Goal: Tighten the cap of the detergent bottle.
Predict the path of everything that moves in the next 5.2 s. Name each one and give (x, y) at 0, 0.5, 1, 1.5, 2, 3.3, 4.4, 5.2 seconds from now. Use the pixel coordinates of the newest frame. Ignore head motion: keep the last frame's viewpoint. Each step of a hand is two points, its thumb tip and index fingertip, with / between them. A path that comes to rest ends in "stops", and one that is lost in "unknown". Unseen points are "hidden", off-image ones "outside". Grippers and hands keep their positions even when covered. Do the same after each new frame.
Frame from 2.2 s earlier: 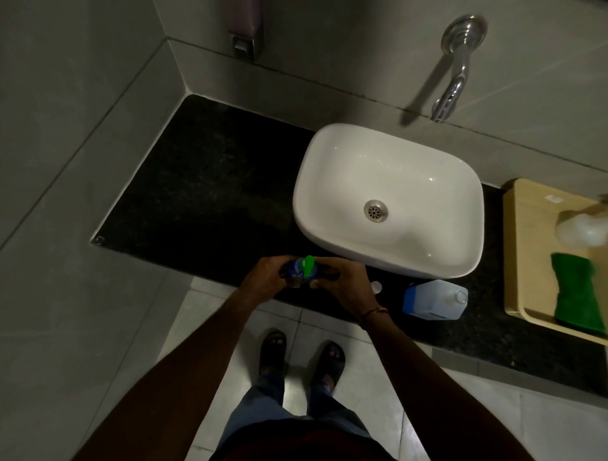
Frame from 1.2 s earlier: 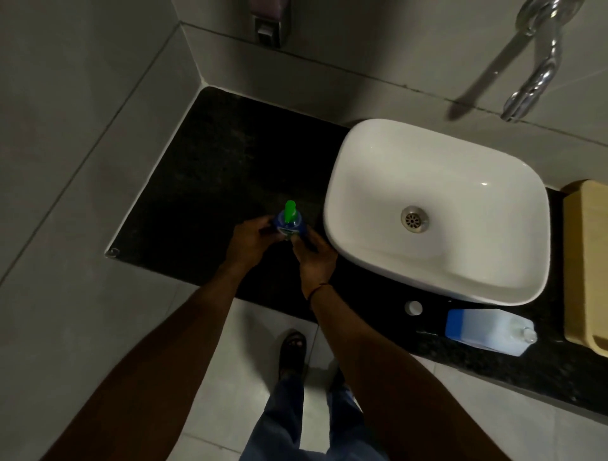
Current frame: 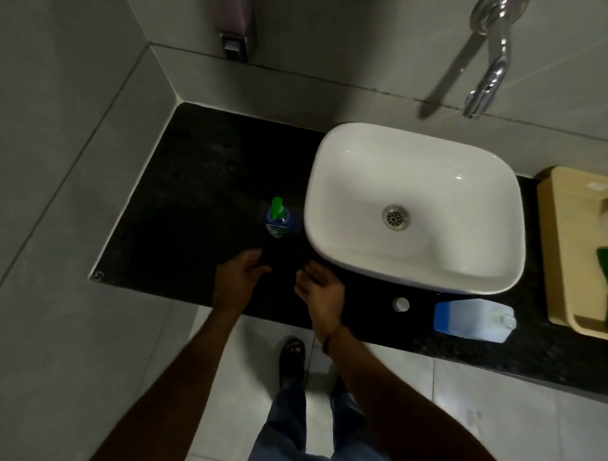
translucent detergent bottle with blue liquid: (474, 319) (474, 319) (478, 320) (487, 325) (484, 324) (483, 324) (485, 325) (573, 346)
small white bottle cap: (401, 304) (401, 304) (429, 313) (466, 318) (513, 325) (521, 328) (519, 328) outside
left hand: (267, 269)/(261, 253) (399, 329)/(394, 304) (432, 319)/(434, 309) (518, 333)/(514, 312) (519, 335)/(522, 311) (518, 334)/(524, 316) (519, 336)/(515, 313) (552, 320)/(546, 315)
right hand: (300, 275)/(306, 264) (469, 367)/(502, 348) (458, 338)/(490, 310) (472, 331)/(486, 312) (460, 334)/(488, 311) (457, 334)/(489, 308) (464, 335)/(484, 311) (557, 351)/(590, 347)

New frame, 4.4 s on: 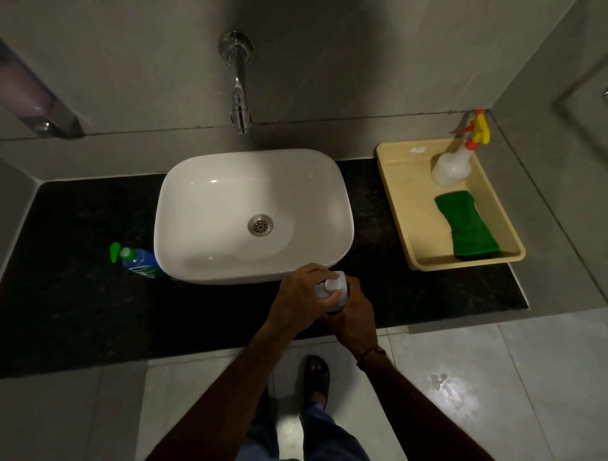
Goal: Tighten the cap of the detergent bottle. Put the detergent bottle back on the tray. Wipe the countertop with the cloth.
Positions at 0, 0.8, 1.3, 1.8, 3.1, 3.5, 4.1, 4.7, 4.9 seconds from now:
translucent detergent bottle with blue liquid: (335, 292) (396, 284) (456, 194) (416, 154) (413, 149) stops
small white bottle cap: (331, 284) (412, 271) (477, 172) (431, 133) (428, 124) stops
green cloth: (466, 225) (466, 225) (466, 225) (466, 225) (464, 211) (458, 222) (314, 317) (268, 317) (223, 318)
left hand: (340, 291)/(335, 273) (356, 269)/(359, 266) (430, 238)/(407, 211) (426, 237)/(402, 208) (422, 238)/(400, 213) (408, 241)/(388, 219) (260, 335)/(244, 310) (191, 340)/(175, 320) (169, 345)/(153, 326)
right hand: (312, 306)/(333, 280) (376, 292)/(409, 280) (441, 202)/(471, 192) (410, 161)/(429, 153) (453, 233)/(452, 200) (458, 226)/(466, 196) (280, 328)/(278, 302) (241, 324)/(246, 296) (201, 341)/(197, 312)

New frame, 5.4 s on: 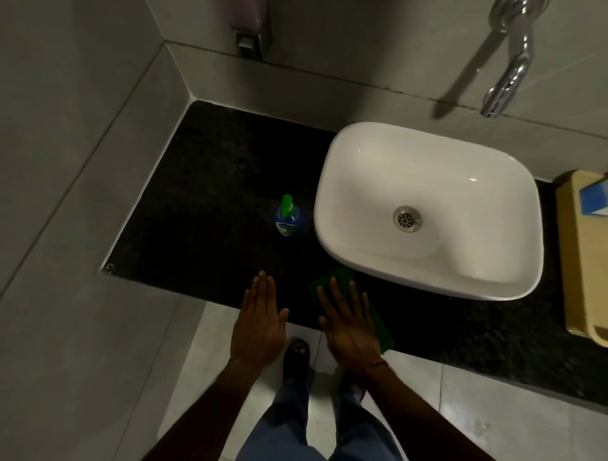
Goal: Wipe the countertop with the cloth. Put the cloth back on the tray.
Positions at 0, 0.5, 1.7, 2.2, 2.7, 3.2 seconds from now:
green cloth: (353, 308) (385, 317) (486, 339) outside outside outside
left hand: (283, 308)/(266, 280) (321, 318)/(304, 288) (442, 345)/(424, 311) (562, 344)/(541, 306) outside/(599, 276) outside/(600, 275)
right hand: (324, 319)/(326, 289) (346, 316)/(354, 287) (454, 356)/(452, 321) outside/(606, 340) outside outside

